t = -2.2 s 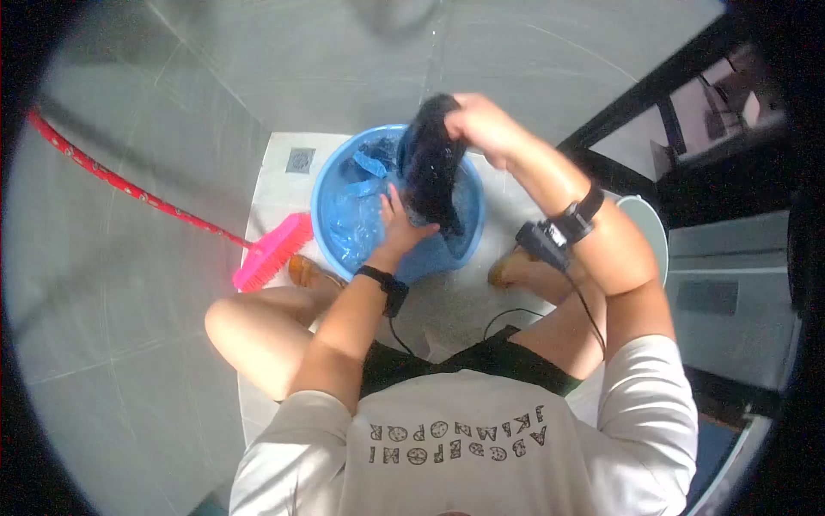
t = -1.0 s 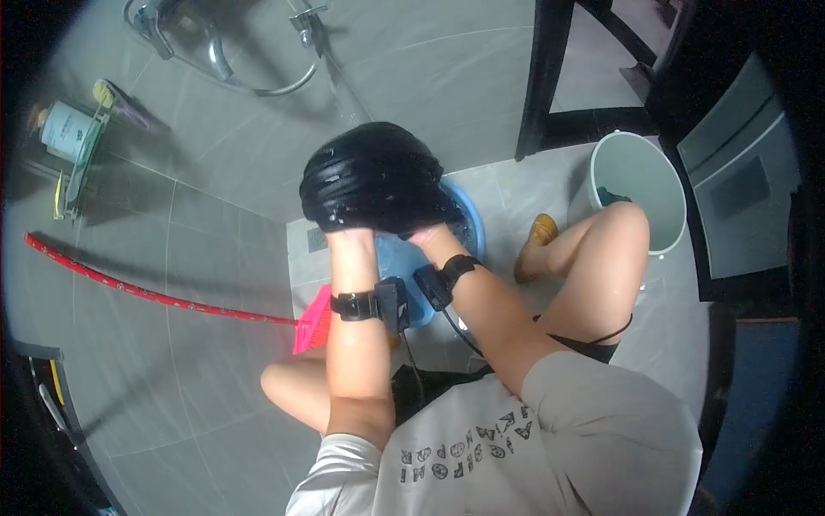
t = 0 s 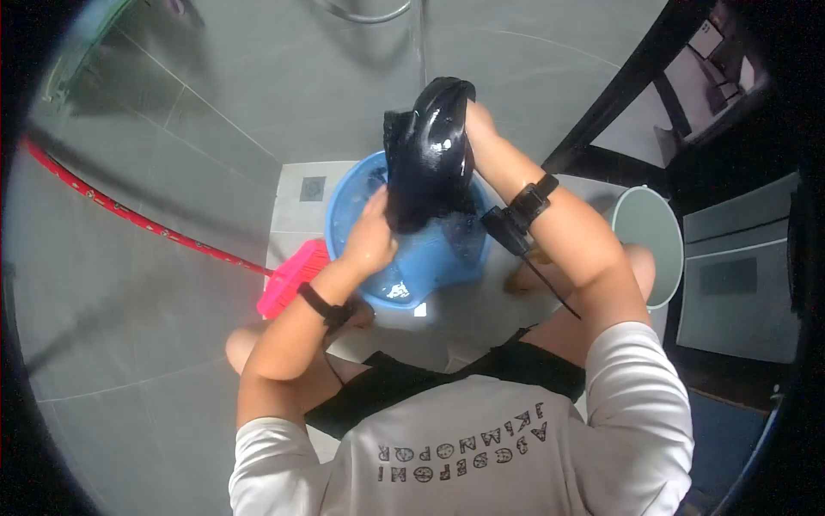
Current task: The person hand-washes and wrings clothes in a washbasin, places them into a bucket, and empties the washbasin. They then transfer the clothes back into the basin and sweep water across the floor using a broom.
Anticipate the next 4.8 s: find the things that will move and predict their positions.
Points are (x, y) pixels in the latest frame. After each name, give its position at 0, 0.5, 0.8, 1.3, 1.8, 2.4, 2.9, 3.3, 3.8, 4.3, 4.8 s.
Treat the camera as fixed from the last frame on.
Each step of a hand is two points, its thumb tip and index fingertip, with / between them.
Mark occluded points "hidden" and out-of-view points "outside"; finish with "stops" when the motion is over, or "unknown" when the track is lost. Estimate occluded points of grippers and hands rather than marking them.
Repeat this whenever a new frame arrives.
black garment: (429, 157) (427, 158) (404, 142) (436, 195) (440, 194) (666, 210) hidden hidden hidden hidden hidden
dark navy garment with red patch: hidden hidden hidden hidden hidden (446, 196) (446, 196) (446, 196) (442, 189) (447, 217) (433, 162)
left hand: (398, 225)/(403, 197) (336, 168)/(385, 139) (349, 158)/(361, 131) (421, 236)/(425, 179) (412, 221)/(422, 198) (366, 192)/(362, 176) (354, 176)/(349, 162) (340, 194)/(337, 194) (397, 229)/(385, 217) (431, 234)/(416, 217) (421, 141)/(418, 137)
right hand: (443, 95)/(435, 108) (480, 98)/(456, 97) (461, 96)/(439, 96) (400, 150)/(402, 156) (446, 150)/(436, 144) (693, 173)/(684, 153) outside outside (446, 221)/(436, 193) (456, 196)/(446, 191) (462, 93)/(447, 82)

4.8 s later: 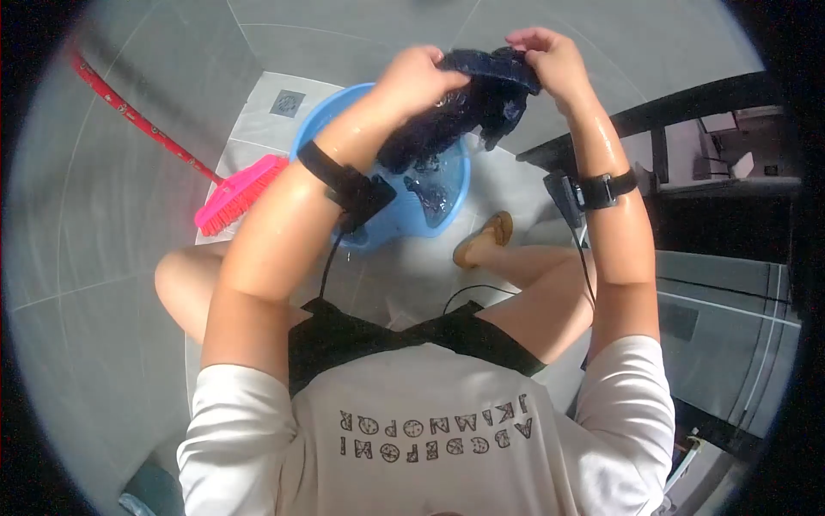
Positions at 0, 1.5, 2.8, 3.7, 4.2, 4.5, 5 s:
dark navy garment with red patch: (462, 103) (420, 143) (400, 144) (409, 129) (385, 169) (404, 145) (393, 152)
left hand: (459, 78)/(453, 74) (405, 131)/(402, 130) (405, 162)/(400, 136) (375, 115)/(391, 126) (378, 141)/(393, 140) (373, 143)/(358, 131) (392, 165)/(381, 150)
right hand: (517, 53)/(506, 37) (445, 114)/(438, 113) (412, 172)/(408, 151) (410, 119)/(409, 111) (397, 132)/(406, 130) (443, 119)/(457, 113) (418, 168)/(416, 161)

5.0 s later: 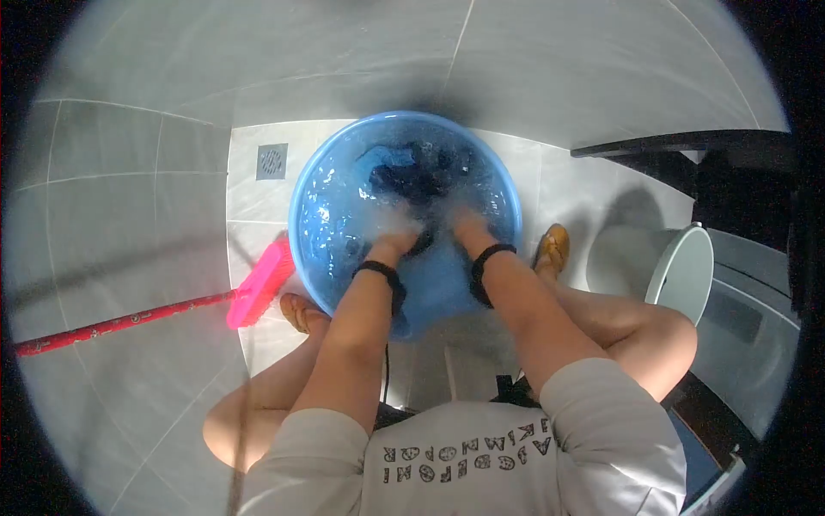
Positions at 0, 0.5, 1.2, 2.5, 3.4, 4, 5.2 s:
dark navy garment with red patch: (419, 200) (426, 243) (424, 204) (459, 339) (399, 301) (450, 332) (447, 323)
left hand: (422, 221)/(403, 200) (428, 199)/(434, 187) (399, 215)/(370, 193) (403, 236)/(389, 195) (180, 384)/(252, 319) (265, 309)/(407, 260) (486, 378)/(493, 368)
right hand: (455, 213)/(451, 201) (443, 221)/(428, 218) (469, 176)/(471, 158) unknown

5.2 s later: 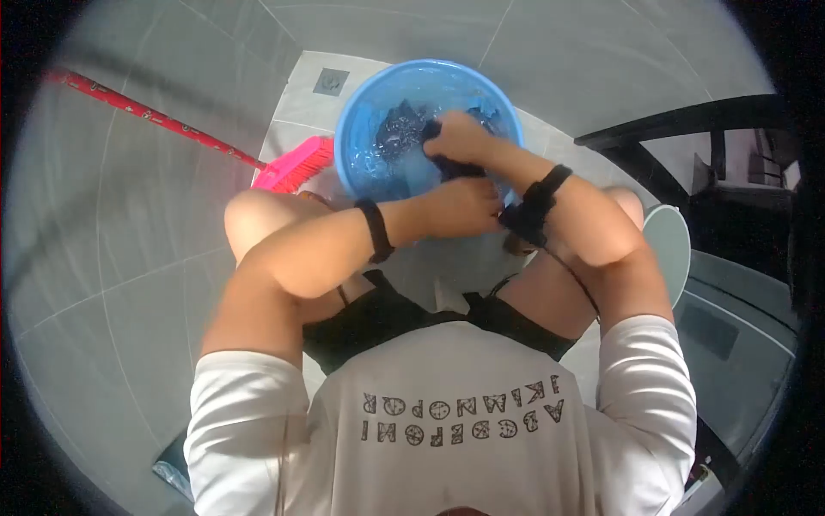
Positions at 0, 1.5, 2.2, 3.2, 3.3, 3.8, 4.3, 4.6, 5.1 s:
navy garment with light blue waistband: (402, 132) (402, 132) (389, 108) (423, 90) (425, 99) (422, 100) (418, 96) (412, 93) (431, 111)
left hand: (480, 223)/(487, 217) (401, 81)/(402, 82) (422, 138)/(424, 137) (409, 122)/(408, 123) (411, 123)/(411, 123) (438, 108)/(444, 108) (424, 118)/(428, 118) (406, 119)/(394, 116) (431, 118)/(431, 121)
right hand: (428, 142)/(436, 131) (432, 75)/(439, 64) (460, 134)/(461, 134) (470, 141)/(461, 119) (472, 157)/(465, 139) (474, 93)/(452, 86) (463, 100)/(463, 90) (475, 137)/(470, 114) (488, 143)/(481, 132)

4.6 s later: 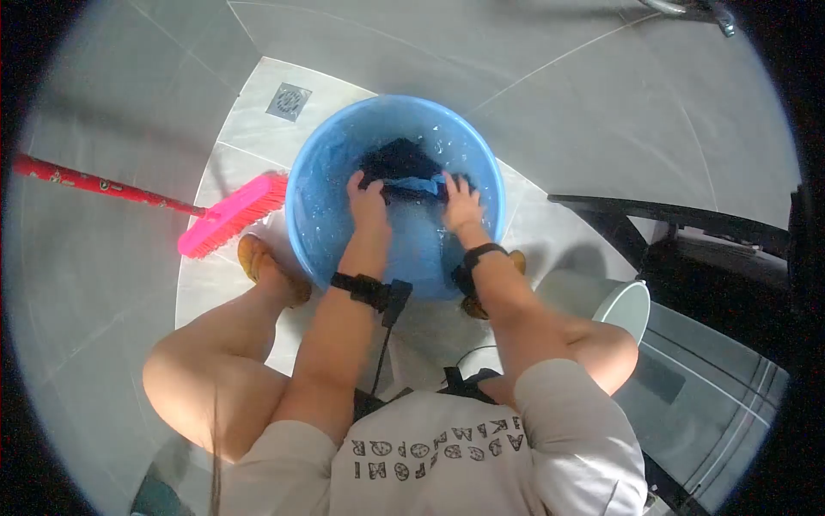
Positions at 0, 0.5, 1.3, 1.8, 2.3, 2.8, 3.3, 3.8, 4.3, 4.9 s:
navy garment with light blue waistband: (402, 172) (433, 204) (601, 361) (592, 320) (606, 337) (537, 282) (600, 323) (664, 428) hidden hidden
small dark cloth: hidden (457, 240) (457, 240) (457, 240) (457, 240) (457, 240) (457, 240) (457, 240) (457, 240) (442, 220)
left hand: (378, 178)/(364, 168) (412, 186)/(408, 183) (528, 209)/(580, 226) (479, 156)/(526, 187) (495, 114)/(542, 128) (534, 235)/(522, 216) (520, 258)/(506, 206) (401, 195)/(391, 181) (367, 222)/(366, 218) (392, 204)/(392, 205)
right hand: (453, 199)/(451, 171) (473, 222)/(466, 206) (597, 159)/(565, 149) (613, 149)/(582, 135) (619, 193)/(593, 167) (490, 185)/(475, 199) (637, 236)/(611, 230) (704, 368)/(725, 333) (465, 212)/(450, 175) (451, 210)/(442, 196)

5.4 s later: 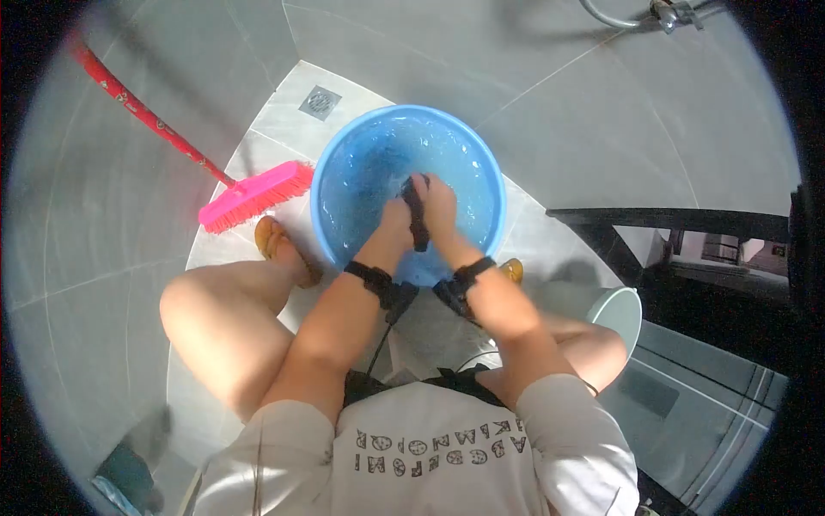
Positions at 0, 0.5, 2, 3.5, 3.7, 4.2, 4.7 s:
small dark cloth: (415, 212) (409, 166) (528, 237) (467, 192) (463, 229) hidden hidden
bright blue cloth: (374, 187) (360, 189) (492, 145) (463, 197) (459, 214) (661, 333) hidden
left hand: (414, 187)/(424, 191) (369, 195)/(360, 191) (483, 126)/(524, 128) (474, 188)/(469, 184) (466, 225)/(463, 218) (410, 195)/(415, 149) (139, 418)/(97, 390)
right hand: (415, 173)/(421, 179) (395, 164)/(418, 144) (545, 125)/(495, 118) (449, 145)/(432, 159) (444, 172)/(441, 176) (688, 315)/(706, 296) (641, 200)/(638, 171)

